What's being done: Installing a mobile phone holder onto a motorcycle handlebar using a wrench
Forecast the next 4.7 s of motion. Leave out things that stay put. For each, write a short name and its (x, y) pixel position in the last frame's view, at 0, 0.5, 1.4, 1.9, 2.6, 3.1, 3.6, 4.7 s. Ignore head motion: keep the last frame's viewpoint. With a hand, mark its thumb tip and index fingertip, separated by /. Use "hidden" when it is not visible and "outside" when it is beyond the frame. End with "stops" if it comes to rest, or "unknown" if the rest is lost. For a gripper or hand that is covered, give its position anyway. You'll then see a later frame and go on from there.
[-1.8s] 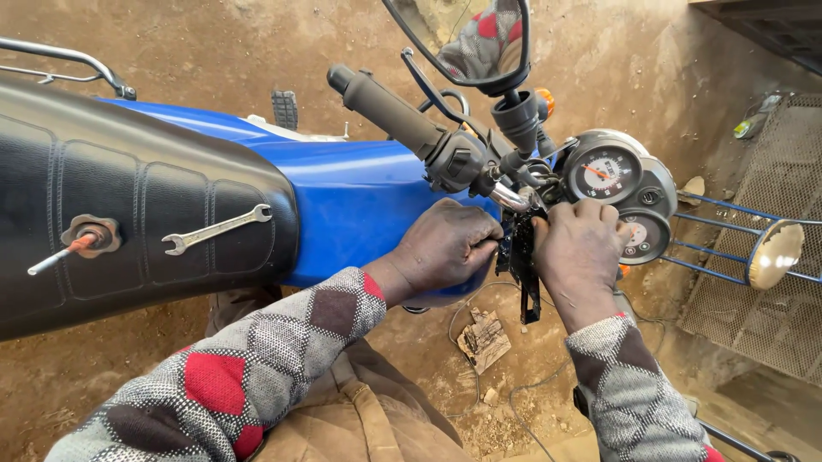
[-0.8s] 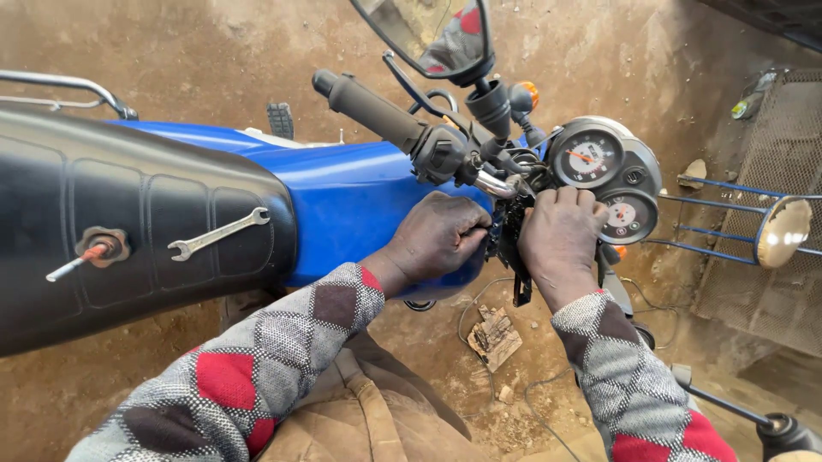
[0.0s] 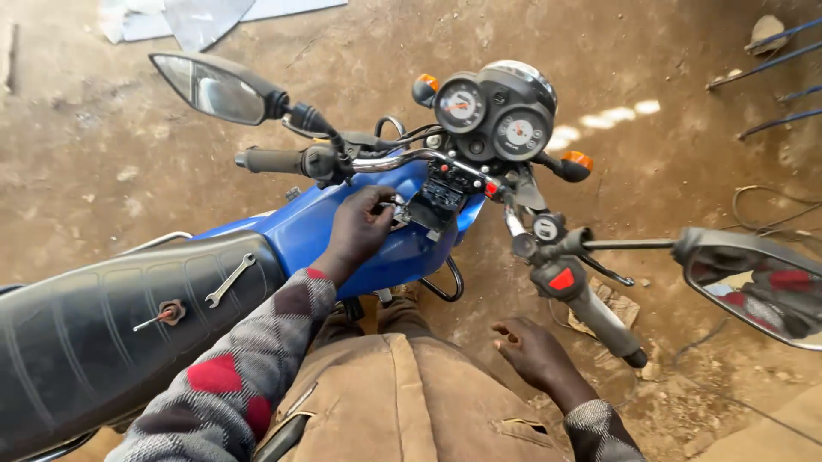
silver open-ended wrench: (230, 280) (230, 280) (230, 280) (249, 305) (489, 314) (482, 252) (455, 283) (481, 206)
left hand: (390, 209)/(396, 194) (310, 308)/(303, 288) outside/(104, 444) (122, 442)/(115, 425) (262, 352)/(254, 327) (341, 267)/(326, 245) (356, 233)/(349, 211) (354, 228)/(351, 209)
right hand: (497, 343)/(494, 329) (529, 357)/(528, 356) (245, 308)/(234, 297) (262, 313)/(265, 313) (488, 327)/(491, 316) (488, 264)/(479, 254) (473, 291)/(459, 270) (487, 211)/(481, 214)

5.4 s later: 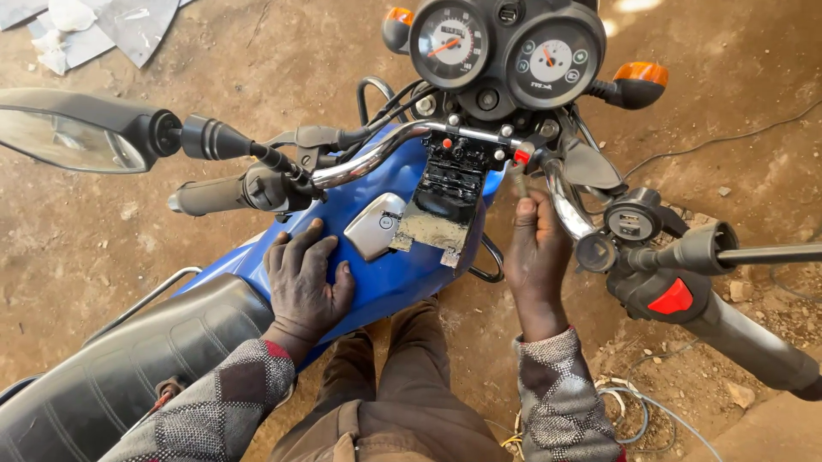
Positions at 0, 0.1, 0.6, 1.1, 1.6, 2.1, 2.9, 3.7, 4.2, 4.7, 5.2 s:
silver open-ended wrench: (524, 190) (512, 197) (516, 190) (512, 189) (495, 217) (457, 221) (500, 154) (492, 165) (497, 163) (495, 159) (495, 155)
left hand: (345, 265)/(335, 241) (346, 265)/(336, 240) (346, 266)/(336, 241) (346, 264)/(336, 241) (347, 268)/(336, 244) (339, 269)/(326, 251) (326, 268)/(316, 260) stops
right hand: (524, 200)/(518, 193) (518, 208)/(530, 193) (528, 204)/(522, 198) (521, 205)/(504, 204) (497, 231)/(485, 215) (472, 197)/(485, 201) (523, 150)/(538, 142) (512, 156)/(523, 142) (519, 152)/(532, 145) stops

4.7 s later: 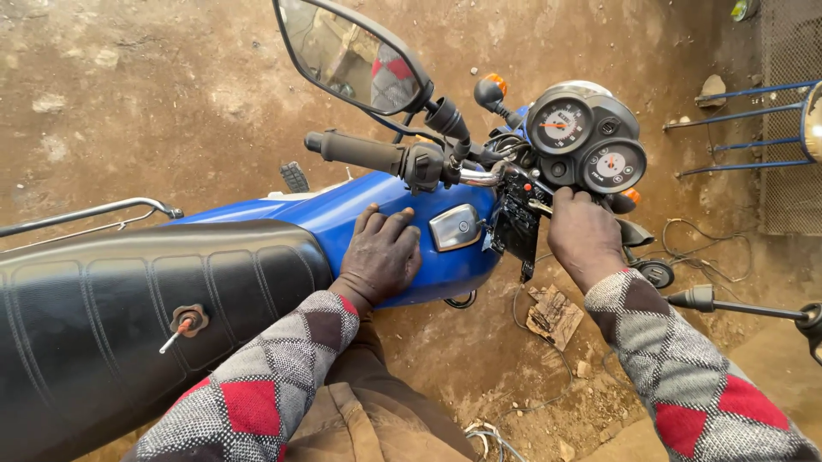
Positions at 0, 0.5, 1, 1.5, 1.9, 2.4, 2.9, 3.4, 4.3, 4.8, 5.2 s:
silver open-ended wrench: (546, 209) (543, 206) (543, 209) (573, 201) (530, 186) (518, 181) (515, 182) (569, 185) (549, 229) (559, 228) (559, 224)
right hand: (565, 212)/(570, 207) (562, 211)/(567, 205) (564, 210)/(568, 206) (565, 209)/(581, 202) (538, 188)/(539, 185) (536, 186)/(542, 176) (530, 187)/(535, 179) (574, 194)/(572, 185) (545, 239)/(541, 239) (557, 235)/(553, 235) (562, 234)/(552, 241)

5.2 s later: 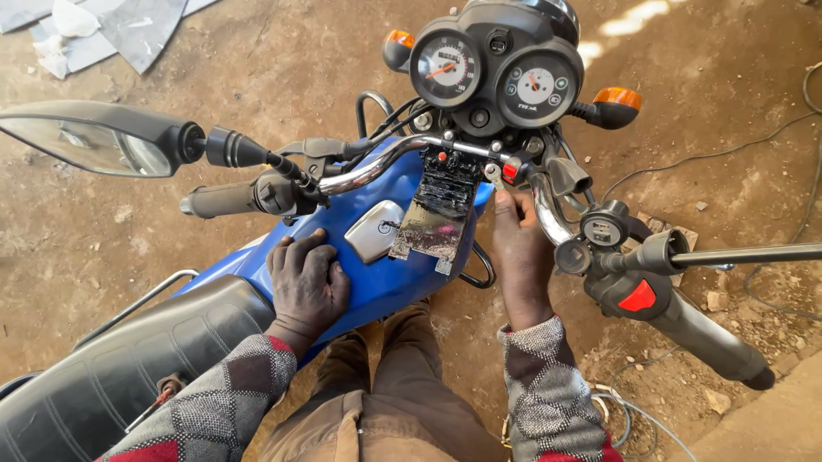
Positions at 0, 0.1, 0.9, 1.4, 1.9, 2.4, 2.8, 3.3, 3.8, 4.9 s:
silver open-ended wrench: (498, 185) (492, 191) (498, 198) (500, 193) (500, 205) (502, 219) (483, 149) (471, 160) (496, 155) (496, 152)
left hand: (339, 262)/(333, 253) (338, 262)/(334, 255) (339, 263)/(333, 254) (338, 263)/(333, 254) (338, 265)/(333, 257) (332, 273)/(330, 260) (325, 271)/(325, 263) stops
right hand: (503, 197)/(499, 207) (494, 196)/(481, 214) (501, 214)/(503, 208) (509, 204)/(509, 200) (511, 216)/(508, 212) (558, 217)/(518, 206) (487, 133)/(482, 142) (457, 159)/(463, 156) (513, 133)/(499, 138) (500, 136)/(507, 127)

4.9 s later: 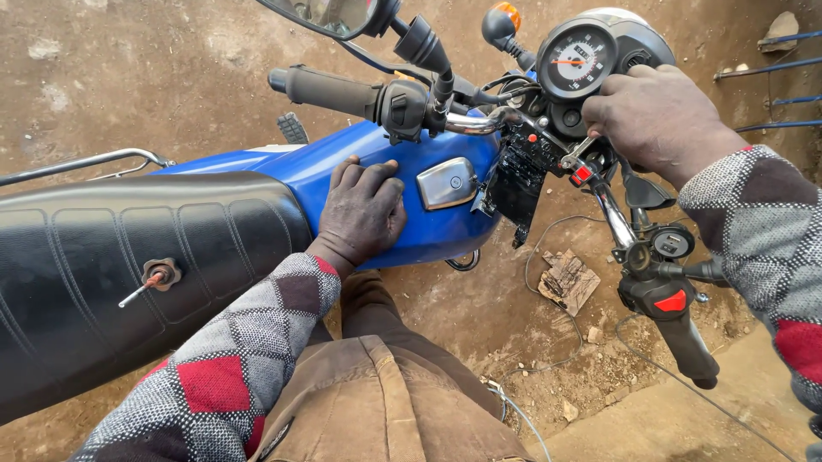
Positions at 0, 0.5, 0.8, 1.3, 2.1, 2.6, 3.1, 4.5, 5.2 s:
silver open-ended wrench: (583, 145) (595, 164) (599, 158) (568, 224) (566, 189) (561, 188) (552, 180) (574, 189) (690, 316)
right hand: (595, 133)/(603, 127) (639, 166)/(624, 159) (625, 152)/(625, 148) (568, 241)/(563, 236) (567, 203)/(556, 199) (561, 203)/(545, 210) (549, 193)/(533, 202) (582, 204)/(578, 203) (711, 340)/(708, 336)

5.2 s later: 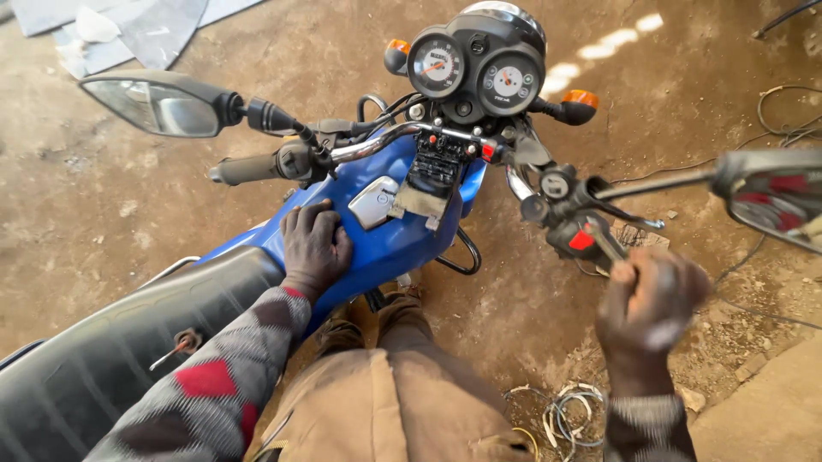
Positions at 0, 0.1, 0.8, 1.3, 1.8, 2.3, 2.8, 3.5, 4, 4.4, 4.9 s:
silver open-ended wrench: (609, 246) (606, 245) (590, 280) (494, 89) (414, 109) (459, 125) (465, 125) (491, 119) (503, 123) (507, 128) (509, 132)
left hand: (342, 231)/(338, 220) (340, 231)/(336, 220) (281, 295)/(263, 270) (246, 248)/(226, 251) (239, 255)/(240, 267) (241, 255)/(240, 259) (241, 255)/(238, 255) (239, 257)/(238, 254) (239, 258)/(237, 256) (239, 257)/(237, 259) (239, 258)/(242, 264)
right hand: (634, 264)/(634, 260) (621, 263)/(627, 266) (598, 295)/(611, 295) (518, 73)/(521, 59) (442, 119)/(442, 116) (455, 104)/(451, 117) (455, 115)/(453, 110) (495, 99)/(499, 93) (513, 106)/(522, 99) (520, 115)/(521, 108) (525, 124)/(521, 117)

